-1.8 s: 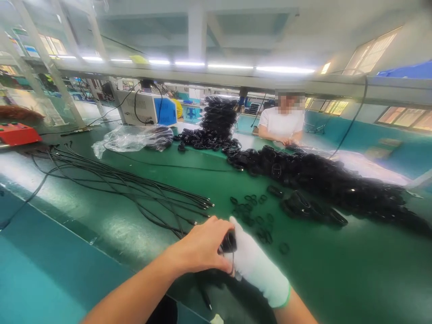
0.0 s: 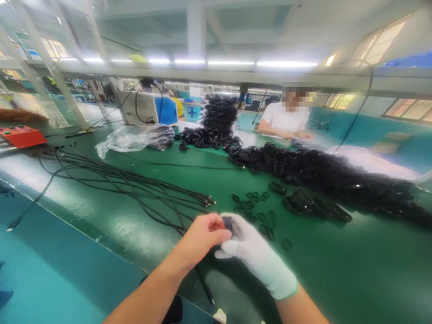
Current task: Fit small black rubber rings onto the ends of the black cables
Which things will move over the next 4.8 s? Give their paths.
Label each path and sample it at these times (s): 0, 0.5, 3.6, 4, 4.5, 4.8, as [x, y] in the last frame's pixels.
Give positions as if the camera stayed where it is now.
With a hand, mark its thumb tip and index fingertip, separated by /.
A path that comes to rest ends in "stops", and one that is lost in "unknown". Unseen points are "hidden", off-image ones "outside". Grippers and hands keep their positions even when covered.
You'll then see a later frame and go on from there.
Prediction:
black cable: [227, 227] [221, 236] hidden hidden hidden hidden
black cable: hidden hidden [186, 211] [224, 252] [236, 220] [237, 256]
left hand: [230, 235]/[224, 236] [212, 230]/[225, 226] [159, 193]/[170, 192] [219, 237]/[221, 247] [220, 219]/[224, 225] [212, 267]/[210, 275]
right hand: [226, 244]/[220, 220] [220, 254]/[213, 229] [249, 220]/[216, 241] [217, 253]/[201, 275] [253, 232]/[236, 239] [270, 200]/[263, 196]

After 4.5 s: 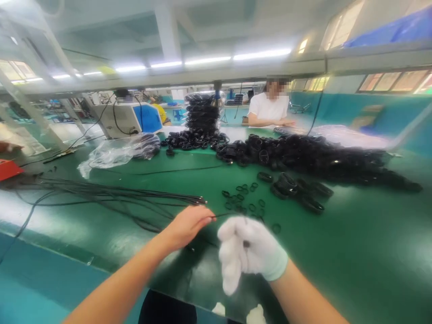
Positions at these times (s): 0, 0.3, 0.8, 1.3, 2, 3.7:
black cable: [221, 216] [227, 250] [218, 251] [234, 239] [232, 240] [211, 268]
left hand: [208, 218]/[214, 223] [206, 265]/[206, 273] [212, 223]/[212, 230] [205, 244]/[208, 251] [201, 236]/[204, 244] [202, 243]/[207, 249]
right hand: [234, 225]/[220, 235] [251, 191]/[243, 189] [218, 248]/[197, 256] [236, 209]/[224, 206] [235, 227]/[217, 222] [207, 261]/[200, 258]

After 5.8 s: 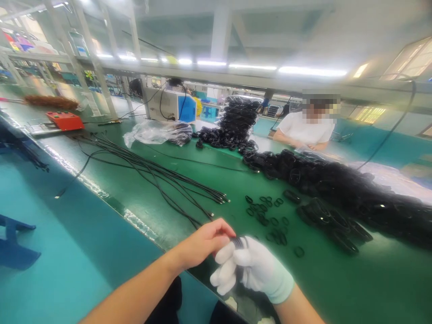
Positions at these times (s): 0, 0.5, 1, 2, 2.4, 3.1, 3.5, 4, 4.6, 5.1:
black cable: [238, 258] [241, 257] [249, 269] [243, 265] [247, 250] [238, 248] [273, 229] [270, 223] [269, 234] [260, 231]
left hand: [230, 240]/[234, 239] [233, 254]/[233, 250] [233, 257]/[246, 254] [231, 245]/[249, 250] [237, 232]/[241, 232] [232, 236]/[231, 237] [233, 206]/[233, 207] [252, 208]/[248, 215] [241, 220]/[237, 228] [235, 241]/[240, 247]
right hand: [236, 254]/[220, 260] [238, 279]/[226, 298] [243, 304]/outside [232, 289]/[222, 235] [244, 248]/[227, 241] [227, 253]/[222, 254] [268, 219]/[259, 215] [262, 215]/[260, 210] [271, 245]/[256, 230] [249, 245]/[244, 228]

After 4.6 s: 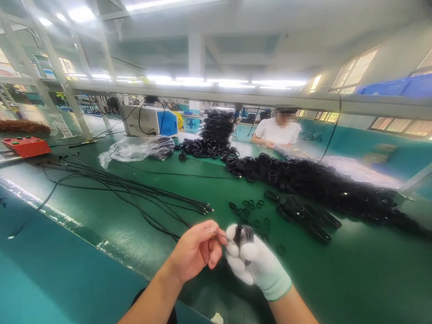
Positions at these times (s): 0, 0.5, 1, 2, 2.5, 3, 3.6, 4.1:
black cable: [244, 239] [238, 238] [231, 240] [239, 243] [231, 247] [224, 248] [220, 240] [216, 245]
left hand: [218, 230]/[215, 239] [215, 253]/[221, 258] [218, 262]/[226, 228] [221, 236]/[225, 227] [224, 231]/[234, 222] [223, 233]/[230, 230] [224, 245]/[218, 248] [206, 240]/[219, 235]
right hand: [244, 250]/[232, 238] [227, 254]/[223, 238] [223, 254]/[226, 220] [235, 258]/[223, 230] [236, 228]/[218, 239] [220, 245]/[212, 241] [219, 256]/[212, 236] [214, 263]/[208, 238]

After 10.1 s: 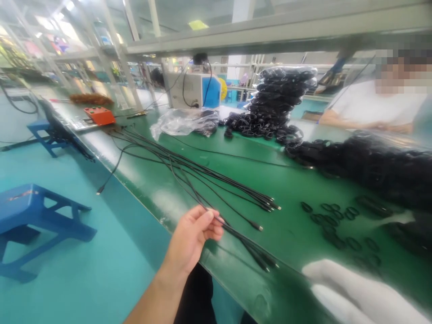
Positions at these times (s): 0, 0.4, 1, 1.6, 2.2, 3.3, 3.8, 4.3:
black cable: [224, 224] [218, 226] [222, 228] [239, 245] [244, 248] [229, 218] [232, 194] [256, 192]
left hand: [215, 212]/[218, 215] [209, 213]/[214, 217] [213, 215]/[217, 218] [244, 240]/[245, 245] [246, 238]/[246, 245] [219, 206]/[217, 207] [185, 162]/[186, 161] [222, 154]/[214, 161]

